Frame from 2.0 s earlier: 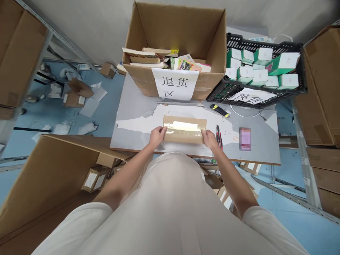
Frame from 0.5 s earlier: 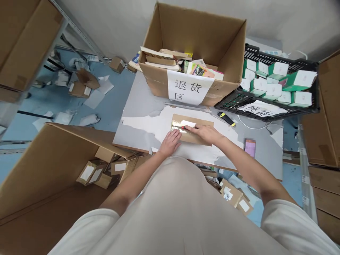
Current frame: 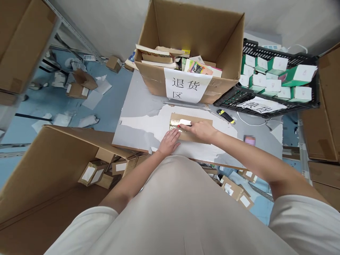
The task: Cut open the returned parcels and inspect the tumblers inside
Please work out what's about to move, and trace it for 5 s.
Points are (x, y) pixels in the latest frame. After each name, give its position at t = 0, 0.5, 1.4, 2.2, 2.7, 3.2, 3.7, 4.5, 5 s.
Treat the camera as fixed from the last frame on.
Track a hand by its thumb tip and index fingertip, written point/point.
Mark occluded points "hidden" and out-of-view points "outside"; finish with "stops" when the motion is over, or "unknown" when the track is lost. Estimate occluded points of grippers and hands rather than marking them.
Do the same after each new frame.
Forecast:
red and black utility knife: (183, 127) (196, 129) (224, 143) (230, 143) (226, 154) (230, 148) (212, 127) (210, 148) (224, 129)
left hand: (180, 143)/(181, 133) (174, 139)/(180, 134) (188, 147)/(187, 123) (190, 143)/(190, 120) (190, 142)/(190, 119) (187, 125)/(186, 113) (175, 136)/(173, 135) (183, 111)/(182, 105) (176, 130)/(168, 122)
right hand: (193, 129)/(180, 125) (208, 131)/(195, 129) (223, 146)/(222, 138) (227, 146)/(222, 137) (222, 153)/(218, 143) (227, 151)/(224, 148) (211, 125)/(211, 125) (211, 147)/(206, 146) (219, 130)/(217, 128)

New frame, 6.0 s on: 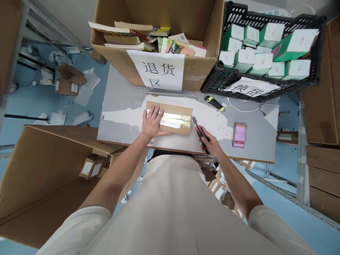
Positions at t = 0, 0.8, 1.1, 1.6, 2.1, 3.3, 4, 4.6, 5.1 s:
red and black utility knife: (201, 135) (202, 133) (202, 140) (209, 139) (192, 130) (195, 137) (190, 118) (161, 122) (187, 126)
left hand: (171, 134)/(163, 110) (172, 131)/(164, 109) (172, 131)/(163, 109) (171, 131)/(161, 108) (151, 129)/(151, 121) (149, 135)/(151, 130) (161, 137)/(163, 132) stops
right hand: (201, 137)/(202, 126) (203, 136)/(199, 124) (201, 143)/(200, 132) (204, 143)/(212, 137) (186, 133)/(192, 130) (186, 139)/(191, 138) (185, 124)/(186, 115) (170, 126)/(156, 121) (194, 129)/(182, 125)

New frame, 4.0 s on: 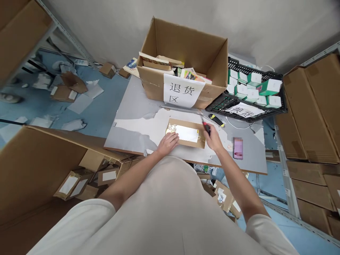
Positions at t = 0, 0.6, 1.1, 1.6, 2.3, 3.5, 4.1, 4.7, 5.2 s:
red and black utility knife: (206, 127) (180, 129) (201, 134) (226, 146) (215, 148) (220, 157) (210, 152) (205, 135) (200, 156)
right hand: (203, 132)/(202, 126) (188, 133)/(176, 129) (209, 137)/(196, 134) (226, 150)/(224, 141) (213, 148)/(214, 140) (217, 158)/(213, 149) (206, 149)/(208, 148) (203, 134)/(203, 130) (199, 155)/(198, 154)

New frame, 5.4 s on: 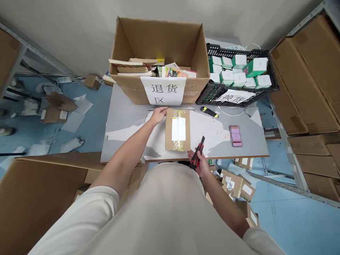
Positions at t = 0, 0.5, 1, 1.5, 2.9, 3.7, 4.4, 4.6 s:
red and black utility knife: (197, 154) (202, 123) (205, 140) (208, 137) (215, 139) (207, 146) stops
left hand: (166, 111)/(168, 108) (155, 142)/(154, 141) (175, 141)/(173, 125) (177, 143)/(173, 128) (176, 143)/(173, 129) (174, 154)/(173, 140) (163, 148)/(160, 125) (158, 145)/(159, 120)
right hand: (197, 150)/(197, 149) (201, 120)/(202, 121) (202, 139)/(205, 131) (205, 140)/(202, 130) (213, 144)/(217, 135) (179, 129)/(179, 119) (181, 137)/(177, 127) (180, 141)/(177, 128)

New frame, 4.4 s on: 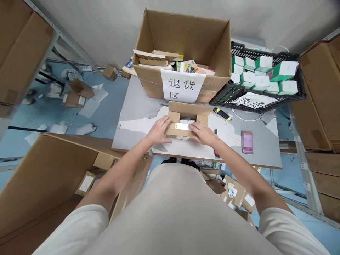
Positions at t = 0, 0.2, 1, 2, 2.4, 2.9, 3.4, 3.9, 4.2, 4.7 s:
small taped cardboard parcel: (186, 123) (187, 123) (187, 122) (188, 127) (189, 125) (190, 125) (190, 124) (189, 123) (184, 113) (185, 111)
green and white tumbler box: hidden hidden (186, 125) (186, 125) (186, 125) (185, 126) (185, 123) (187, 122) (213, 108) (193, 142)
left hand: (173, 142)/(172, 119) (168, 139)/(172, 115) (179, 126)/(182, 124) (178, 140)/(168, 119) (179, 141)/(167, 117) (179, 141)/(166, 119) (180, 140)/(166, 119) (180, 138)/(166, 117) (178, 128)/(164, 107) (177, 128)/(167, 108)
right hand: (192, 134)/(189, 124) (190, 138)/(188, 124) (196, 131)/(192, 128) (211, 129)/(212, 121) (210, 128)/(210, 117) (179, 131)/(171, 124) (185, 129)/(183, 120) (189, 128)/(189, 120) (220, 127)/(229, 114) (194, 150)/(195, 144)

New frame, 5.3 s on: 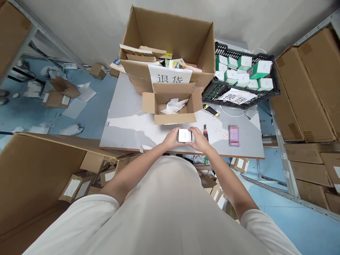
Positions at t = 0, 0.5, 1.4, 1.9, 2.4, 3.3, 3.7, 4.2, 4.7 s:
green and white tumbler box: (184, 136) (184, 139) (182, 136) (183, 140) (182, 141) (181, 141) (181, 137) (181, 139) (181, 142)
pink tumbler: hidden hidden hidden (181, 135) (181, 135) (184, 134) (202, 115) (185, 124) (188, 117)
left hand: (186, 145)/(182, 129) (184, 151)/(179, 130) (179, 139)/(178, 126) (178, 134)/(180, 127) (185, 146)/(179, 128) (184, 146)/(180, 127) (182, 143)/(177, 124) (183, 140)/(188, 127) (178, 135)/(179, 122)
right hand: (185, 143)/(187, 131) (185, 139)/(185, 132) (185, 141)/(186, 134) (186, 139)/(189, 131) (191, 137)/(190, 128) (192, 140)/(179, 131) (221, 127)/(222, 108) (209, 116)/(200, 107) (204, 99)/(203, 94)

